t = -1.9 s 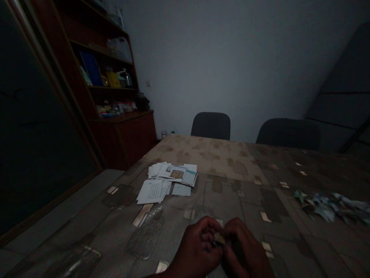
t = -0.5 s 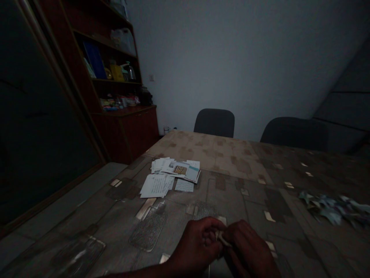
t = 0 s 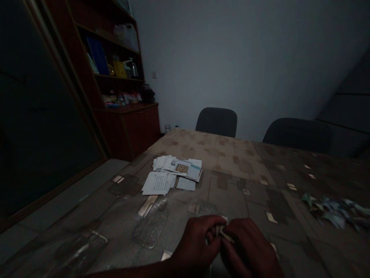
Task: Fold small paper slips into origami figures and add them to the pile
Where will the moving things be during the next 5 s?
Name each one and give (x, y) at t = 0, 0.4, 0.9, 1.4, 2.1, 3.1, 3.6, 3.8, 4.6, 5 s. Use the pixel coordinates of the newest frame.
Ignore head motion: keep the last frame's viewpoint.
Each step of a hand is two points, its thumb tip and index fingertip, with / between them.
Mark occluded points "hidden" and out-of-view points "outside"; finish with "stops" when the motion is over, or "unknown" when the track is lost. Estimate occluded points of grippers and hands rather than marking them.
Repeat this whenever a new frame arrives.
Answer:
small folded paper figure: (223, 233) (220, 233) (220, 232) (222, 231) (222, 234) (221, 238) (221, 243) (221, 245) (225, 239) (221, 233)
left hand: (219, 243)/(230, 228) (220, 245)/(232, 231) (222, 242)/(228, 229) (221, 242)/(227, 227) (224, 227)/(223, 225) (226, 227)/(222, 232) (225, 231)/(223, 237) (223, 236)/(224, 240) (232, 239)/(228, 235) (222, 241)/(224, 225)
right hand: (228, 240)/(222, 236) (229, 238)/(219, 233) (228, 239)/(221, 239) (231, 240)/(223, 241) (231, 234)/(229, 234) (227, 230)/(224, 231) (223, 232)/(227, 236) (222, 235)/(226, 238) (228, 227)/(230, 238) (226, 233)/(225, 238)

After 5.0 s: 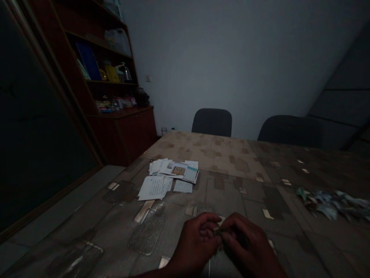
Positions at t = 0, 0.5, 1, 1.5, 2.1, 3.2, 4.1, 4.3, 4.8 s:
small folded paper figure: (219, 234) (219, 233) (219, 239) (219, 238) (220, 228) (223, 229) (223, 230) (226, 230) (226, 229)
left hand: (221, 242)/(222, 225) (221, 234)/(218, 225) (221, 231)/(216, 229) (218, 235)/(217, 231) (223, 236)/(217, 226) (226, 234)/(213, 234) (213, 233)/(213, 240) (218, 241)/(227, 243) (223, 247)/(226, 247)
right hand: (224, 233)/(223, 238) (224, 231)/(222, 232) (222, 231)/(223, 236) (225, 231)/(224, 238) (225, 229)/(225, 237) (232, 214)/(226, 221) (230, 223)/(229, 227) (230, 224)/(226, 227) (230, 220)/(229, 220)

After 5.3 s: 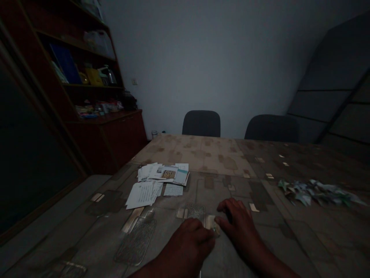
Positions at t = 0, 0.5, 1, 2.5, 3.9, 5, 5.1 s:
small folded paper figure: (216, 227) (216, 226) (216, 226) (208, 222) (209, 229) stops
right hand: (220, 219)/(218, 215) (222, 214)/(220, 213) (221, 214)/(221, 215) (217, 218)/(221, 225) (220, 235)/(216, 239) (214, 225)/(213, 220) (214, 226)/(213, 219)

